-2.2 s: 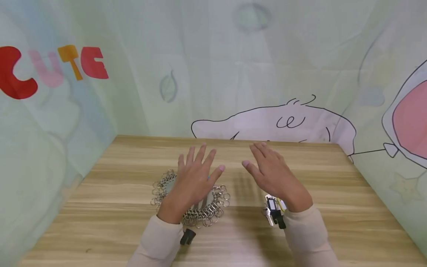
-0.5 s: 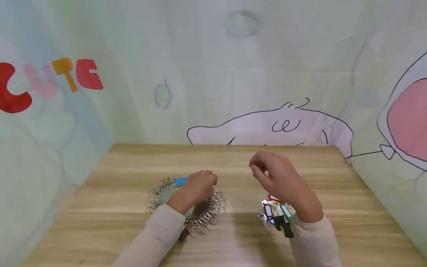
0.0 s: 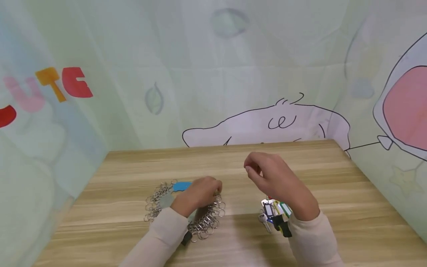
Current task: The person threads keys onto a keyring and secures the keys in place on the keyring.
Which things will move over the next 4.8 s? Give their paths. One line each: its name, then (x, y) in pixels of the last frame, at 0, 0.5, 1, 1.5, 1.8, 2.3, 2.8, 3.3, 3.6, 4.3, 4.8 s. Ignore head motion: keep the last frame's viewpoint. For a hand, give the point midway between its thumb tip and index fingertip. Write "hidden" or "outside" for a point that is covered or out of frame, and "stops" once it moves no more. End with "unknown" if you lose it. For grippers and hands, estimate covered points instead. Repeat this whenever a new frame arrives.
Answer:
key with red tag: (270, 197) (270, 197) (270, 197) (270, 197) (270, 197) (270, 197) (262, 187) (252, 177) (236, 159) (245, 160) (224, 186)
left hand: (210, 195) (208, 190) (206, 192) (200, 189) stops
right hand: (238, 169) (234, 171) (233, 172) (241, 172) (252, 181) (258, 191) (257, 193) (245, 171) (236, 152) (232, 148) (209, 183)

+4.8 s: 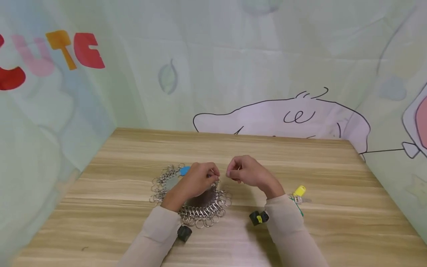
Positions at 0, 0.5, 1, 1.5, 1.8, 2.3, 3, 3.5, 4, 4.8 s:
key with red tag: (238, 178) (239, 183) (231, 185) (231, 185) (233, 183) (248, 167) (233, 186) stops
right hand: (220, 173) (220, 177) (214, 179) (214, 179) (217, 176) (229, 156) (215, 180) stops

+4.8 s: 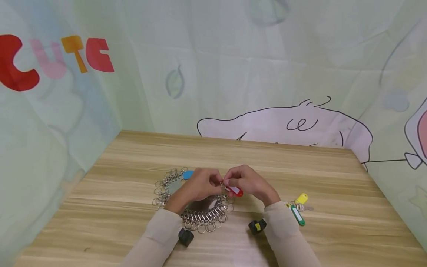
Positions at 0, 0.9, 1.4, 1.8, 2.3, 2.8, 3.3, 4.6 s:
key with red tag: (235, 191) (233, 192) (234, 190) (234, 188) (231, 185) (227, 187) (224, 184) hidden

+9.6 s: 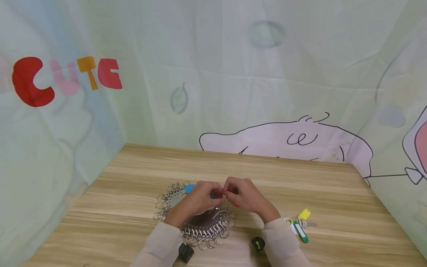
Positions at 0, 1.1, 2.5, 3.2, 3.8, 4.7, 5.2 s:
key with red tag: (234, 203) (236, 188) (239, 192) stops
right hand: (218, 193) (226, 185) (246, 164) (270, 153) (273, 153) (268, 155) (270, 174)

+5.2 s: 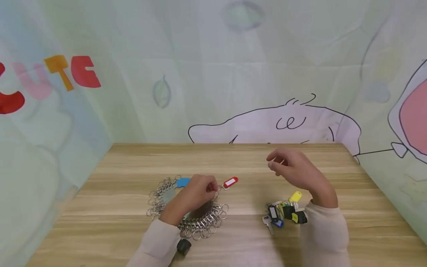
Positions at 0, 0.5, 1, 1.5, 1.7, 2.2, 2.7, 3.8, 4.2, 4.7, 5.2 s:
small silver key: hidden hidden hidden (235, 185) (222, 187) (218, 188) stops
right hand: (258, 163) (267, 189) (262, 183) (228, 186) (218, 189) (211, 191) stops

